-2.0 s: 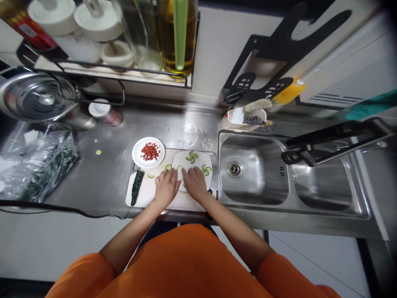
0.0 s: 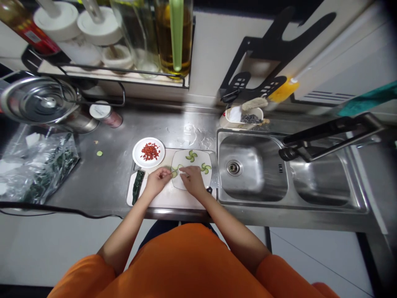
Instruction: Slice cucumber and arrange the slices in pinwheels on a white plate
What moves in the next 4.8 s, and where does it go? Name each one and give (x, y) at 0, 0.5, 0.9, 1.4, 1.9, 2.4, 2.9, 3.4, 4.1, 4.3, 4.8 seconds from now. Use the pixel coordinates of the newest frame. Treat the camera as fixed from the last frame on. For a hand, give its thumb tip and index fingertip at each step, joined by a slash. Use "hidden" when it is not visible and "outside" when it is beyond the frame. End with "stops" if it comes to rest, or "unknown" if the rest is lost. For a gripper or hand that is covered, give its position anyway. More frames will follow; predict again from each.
small red chili piece: hidden hidden hidden hidden hidden hidden hidden hidden hidden (146, 158) (175, 168)
left hand: (173, 174)/(170, 174) (174, 170)/(176, 177) (178, 171)/(177, 168) (175, 165)/(178, 163) (175, 164)/(178, 164) (175, 164)/(178, 165) (174, 163)/(177, 162) (142, 164)/(141, 162) (143, 158)/(143, 156) (142, 157)/(143, 156) (173, 168)/(175, 169)
right hand: (182, 173)/(179, 170) (182, 174)/(181, 176) (183, 175)/(182, 176) (183, 169)/(180, 171) (184, 169)/(181, 170) (184, 168)/(182, 169) (184, 169)/(183, 170) (202, 180)/(198, 182) (198, 182)/(195, 185) (197, 182)/(194, 184) (194, 180)/(192, 181)

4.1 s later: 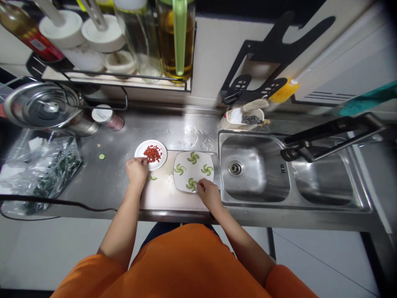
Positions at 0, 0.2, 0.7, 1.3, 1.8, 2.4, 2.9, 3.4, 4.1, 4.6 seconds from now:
small red chili piece: hidden (148, 161) (177, 170) (182, 170) stops
left hand: (145, 161)/(145, 159) (145, 160)/(145, 159) (176, 170)/(177, 171) (180, 170)/(180, 172) stops
right hand: (200, 184)/(198, 186) (199, 184)/(197, 186) (196, 182)/(194, 183) (191, 179)/(189, 181) (191, 179)/(189, 181) (187, 171)/(185, 170) (185, 170)/(183, 171) stops

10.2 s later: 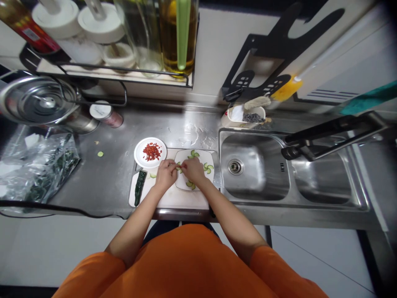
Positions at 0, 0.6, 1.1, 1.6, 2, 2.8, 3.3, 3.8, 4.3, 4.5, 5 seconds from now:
small red chili piece: hidden hidden hidden hidden hidden (151, 157) (193, 156) stops
left hand: (174, 168)/(180, 165) (174, 168)/(180, 165) (174, 168)/(180, 165) (164, 165)/(167, 160) (146, 161)/(145, 159) (152, 157)/(153, 156) (193, 156)/(193, 157) stops
right hand: (183, 165)/(182, 167) (182, 165)/(182, 168) (184, 166)/(183, 167) (188, 170)/(187, 168) (193, 178)/(191, 178) (198, 176)/(196, 175) (200, 162)/(198, 162) (198, 157)/(196, 157) stops

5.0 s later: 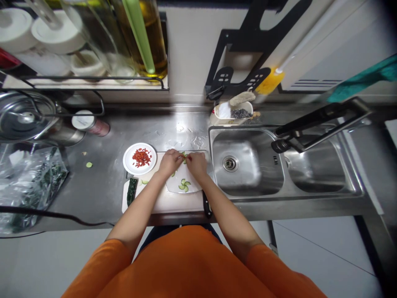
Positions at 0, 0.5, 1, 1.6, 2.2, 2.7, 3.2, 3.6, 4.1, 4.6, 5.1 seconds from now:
small red chili piece: hidden hidden hidden hidden (143, 163) (196, 173) (199, 170) stops
left hand: (182, 157)/(184, 156) (178, 157)/(180, 154) (135, 170)/(134, 167) (137, 166)/(137, 164) (144, 163)/(145, 162) (194, 176)/(196, 175) (197, 171)/(200, 170) stops
right hand: (188, 157)/(187, 159) (191, 158)/(189, 159) (190, 176)/(188, 177) (190, 178)/(188, 179) (195, 177)/(193, 178) (203, 175)/(201, 175) (202, 171)/(200, 171) stops

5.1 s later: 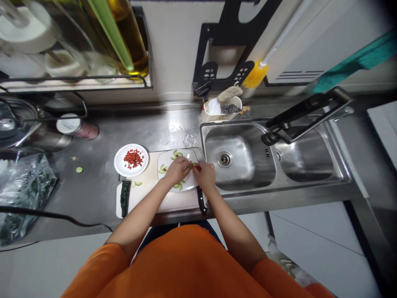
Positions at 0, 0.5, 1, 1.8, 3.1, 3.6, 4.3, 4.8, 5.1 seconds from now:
small red chili piece: hidden hidden hidden (131, 161) (175, 184) stops
left hand: (189, 167)/(193, 164) (180, 166)/(182, 162) (127, 165)/(127, 163) (130, 161)/(130, 159) (176, 183)/(177, 184) stops
right hand: (195, 167)/(194, 167) (199, 171)/(197, 171) (189, 178)/(187, 180) (187, 179)/(185, 181) (179, 184)/(179, 184) stops

